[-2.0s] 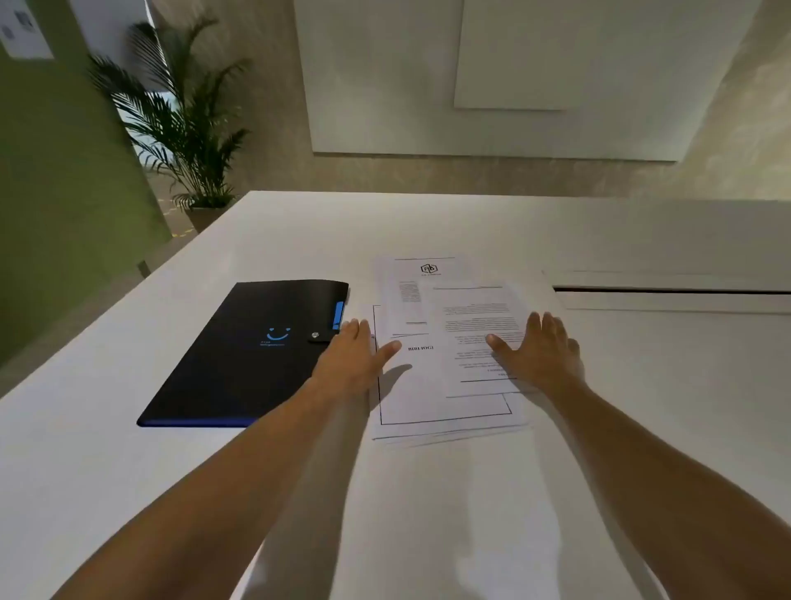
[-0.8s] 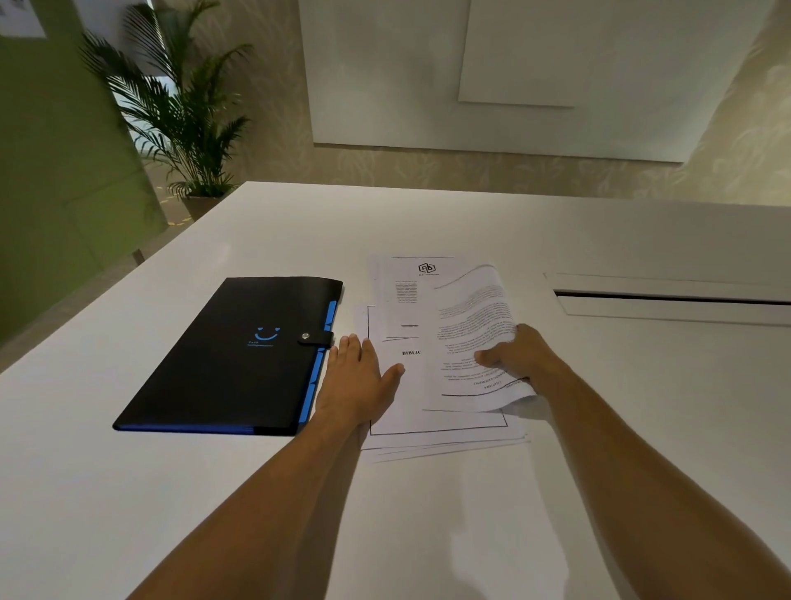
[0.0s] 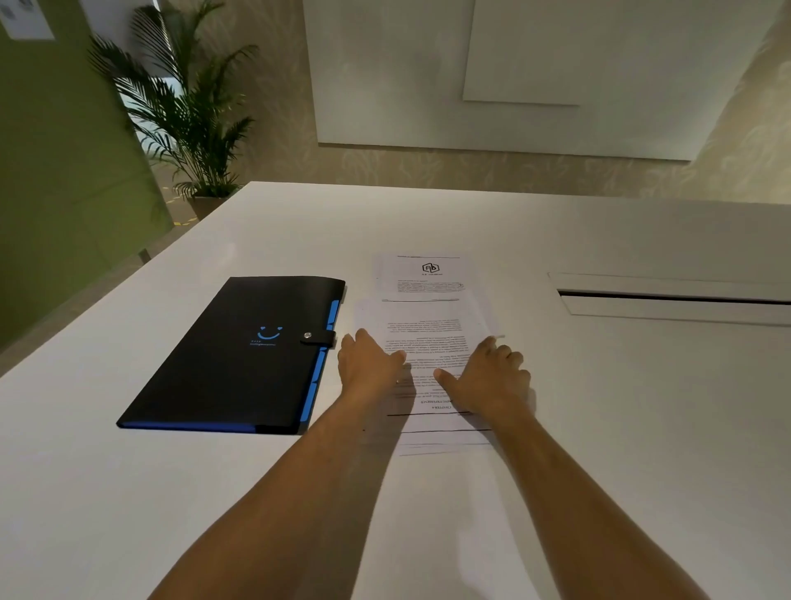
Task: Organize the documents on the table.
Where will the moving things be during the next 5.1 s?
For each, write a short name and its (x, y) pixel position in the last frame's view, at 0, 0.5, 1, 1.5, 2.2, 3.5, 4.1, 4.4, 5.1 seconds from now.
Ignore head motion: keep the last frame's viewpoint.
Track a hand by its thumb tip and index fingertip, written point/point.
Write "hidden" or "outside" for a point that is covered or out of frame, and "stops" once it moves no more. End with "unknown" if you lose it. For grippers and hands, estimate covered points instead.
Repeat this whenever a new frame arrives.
stack of printed white documents: (428, 359) (426, 358) (426, 360) (425, 358) (426, 360) (422, 364) (436, 364) (429, 366) (444, 261)
left hand: (407, 351)/(378, 341) (398, 352)/(381, 350) (387, 353)/(378, 345) (387, 353)/(377, 340) (388, 353)/(377, 338) (390, 352)/(379, 339) (375, 349)/(374, 347) (391, 337)/(372, 340) (397, 285)/(375, 253)
right hand: (437, 368)/(498, 336) (433, 372)/(496, 337) (489, 322)/(511, 334) (473, 328)/(481, 329) (473, 320)/(493, 306) (594, 257)/(586, 239) (506, 389)/(496, 373) (485, 396)/(484, 391) (490, 280)/(500, 259)

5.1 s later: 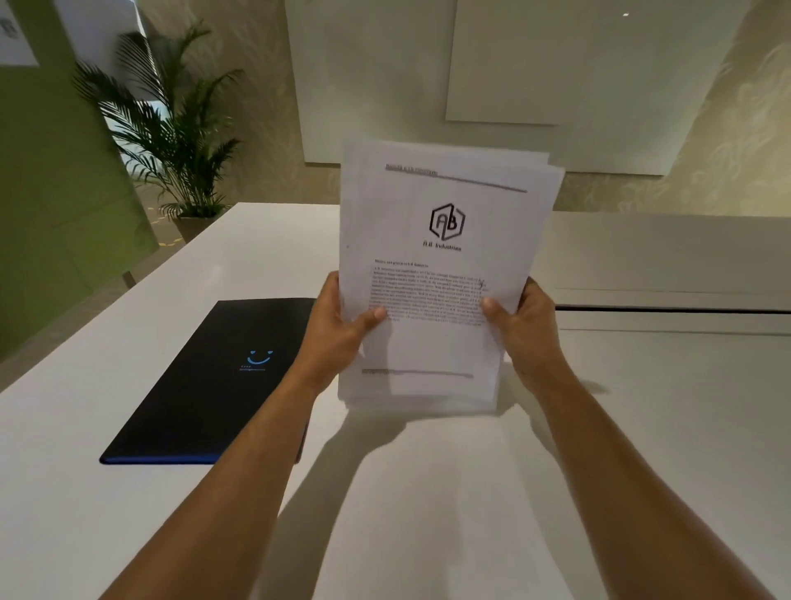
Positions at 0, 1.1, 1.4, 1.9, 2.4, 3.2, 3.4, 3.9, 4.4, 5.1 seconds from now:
stack of printed white documents: (435, 282) (432, 301) (432, 299) (432, 300) (430, 298) (431, 288) (430, 286) (418, 276) (438, 310) (429, 325)
left hand: (389, 307)/(366, 276) (379, 283)/(340, 243) (393, 260)/(320, 194) (381, 248)/(355, 201) (364, 243)/(356, 194) (360, 319)/(367, 312) (360, 318)/(368, 314) (391, 338)/(394, 317) (343, 322)/(331, 314) (350, 317)/(335, 292)
right hand: (480, 300)/(489, 279) (477, 313)/(512, 266) (479, 282)/(562, 210) (494, 252)/(524, 201) (498, 255)/(517, 197) (474, 352)/(483, 324) (476, 345)/(493, 320) (467, 351)/(483, 319) (513, 333)/(512, 305) (511, 337)/(522, 303)

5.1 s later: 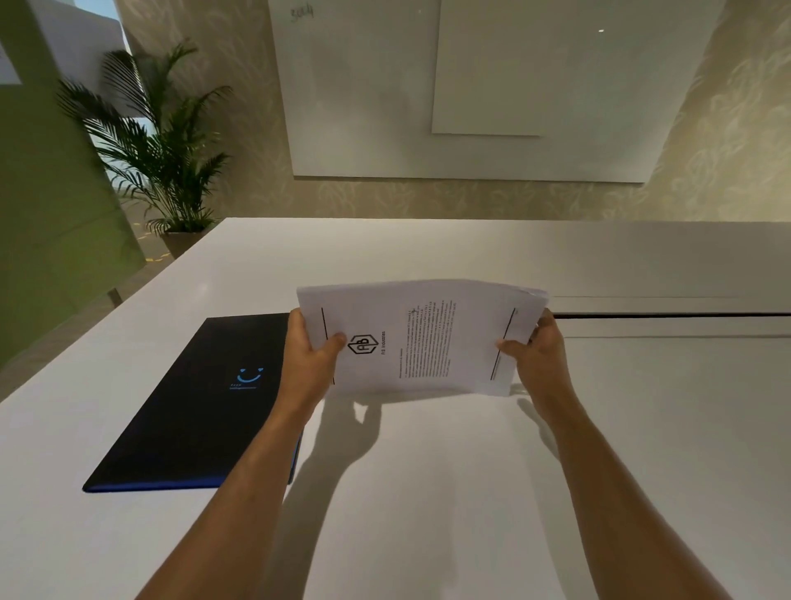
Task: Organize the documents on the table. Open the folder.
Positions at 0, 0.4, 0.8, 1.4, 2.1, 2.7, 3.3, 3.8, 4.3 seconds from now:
stack of printed white documents: (420, 339) (421, 336) (423, 349) (429, 325) (420, 372) (431, 399) stops
left hand: (341, 333)/(325, 309) (338, 339)/(325, 318) (333, 336)/(326, 320) (369, 336)/(377, 344) (363, 340)/(367, 334) (380, 377)/(364, 368) (369, 369)/(356, 367) (282, 392)/(278, 383) (287, 396)/(278, 379)
right hand: (502, 349)/(511, 315) (501, 347)/(503, 316) (509, 349)/(507, 320) (481, 374)/(482, 365) (492, 377)/(481, 365) (483, 388)/(476, 378) (481, 395)/(489, 383) (331, 374)/(336, 358) (304, 389)/(305, 371)

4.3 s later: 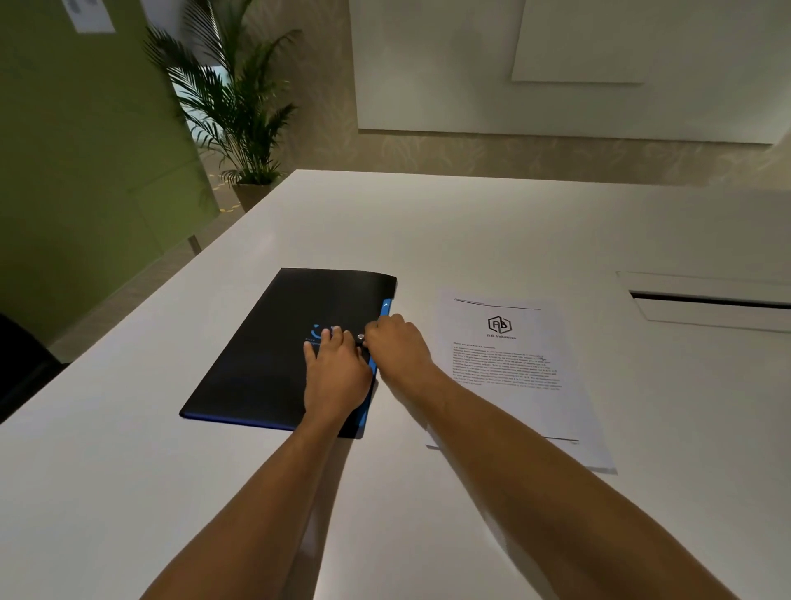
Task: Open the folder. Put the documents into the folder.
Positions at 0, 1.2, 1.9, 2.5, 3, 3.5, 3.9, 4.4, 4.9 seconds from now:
black and blue smiley folder: (299, 346) (321, 342) (327, 338) (345, 328) (342, 331) (330, 347) stops
left hand: (358, 352)/(349, 334) (368, 334)/(370, 316) (405, 318)/(402, 310) (395, 319)/(340, 258) (355, 296)/(371, 240) (399, 337)/(389, 346) (433, 381)/(394, 356) (430, 382)/(392, 356) (437, 368)/(395, 360)
right hand: (374, 347)/(376, 329) (423, 302)/(420, 315) (434, 307)/(429, 306) (441, 302)/(432, 303) (436, 304)/(429, 304) (466, 327)/(461, 321) (565, 358)/(585, 351) (543, 358)/(563, 362) (555, 353)/(569, 362)

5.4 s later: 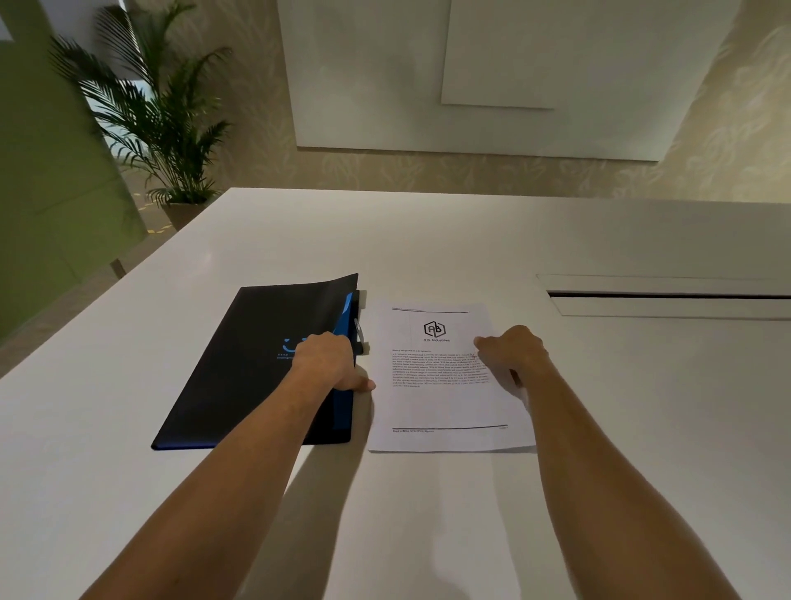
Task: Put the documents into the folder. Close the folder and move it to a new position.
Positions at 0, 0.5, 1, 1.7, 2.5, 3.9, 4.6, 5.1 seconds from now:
black and blue smiley folder: (266, 362) (266, 361) (267, 361) (288, 355) (357, 360) (363, 365) (362, 364) (374, 367)
stack of printed white documents: (442, 375) (440, 371) (454, 330) (411, 333) (408, 393) hidden hidden hidden
left hand: (373, 381)/(336, 364) (374, 380)/(336, 362) (328, 359)/(323, 361) (351, 333)/(348, 339) (402, 324)/(399, 324) (420, 366)/(419, 343) (415, 369)/(413, 347) (342, 366)/(301, 350)
right hand: (477, 339)/(495, 355) (483, 348)/(490, 346) (497, 324)/(498, 319) (453, 315)/(441, 310) (381, 339)/(397, 328) (425, 362)/(422, 346) (425, 371)/(426, 352) (431, 382)/(459, 380)

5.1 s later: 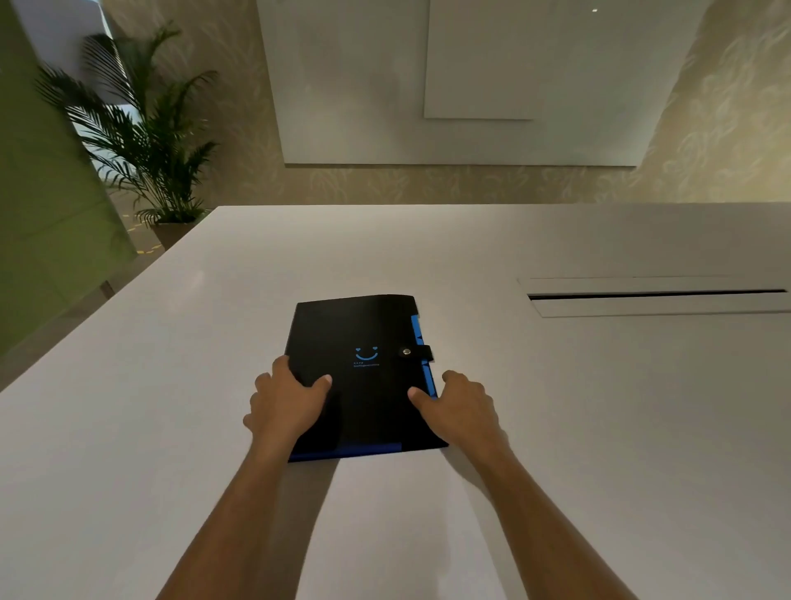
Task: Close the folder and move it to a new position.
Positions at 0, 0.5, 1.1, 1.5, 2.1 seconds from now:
black and blue smiley folder: (358, 374) (385, 351) (462, 279) (463, 255) (453, 256)
left hand: (328, 374)/(287, 360) (328, 364)/(315, 350) (415, 312)/(410, 292) (429, 285)/(425, 269) (423, 276)/(415, 273)
right hand: (413, 386)/(441, 383) (442, 382)/(449, 369) (506, 314)/(516, 296) (505, 280)/(518, 268) (489, 276)/(505, 274)

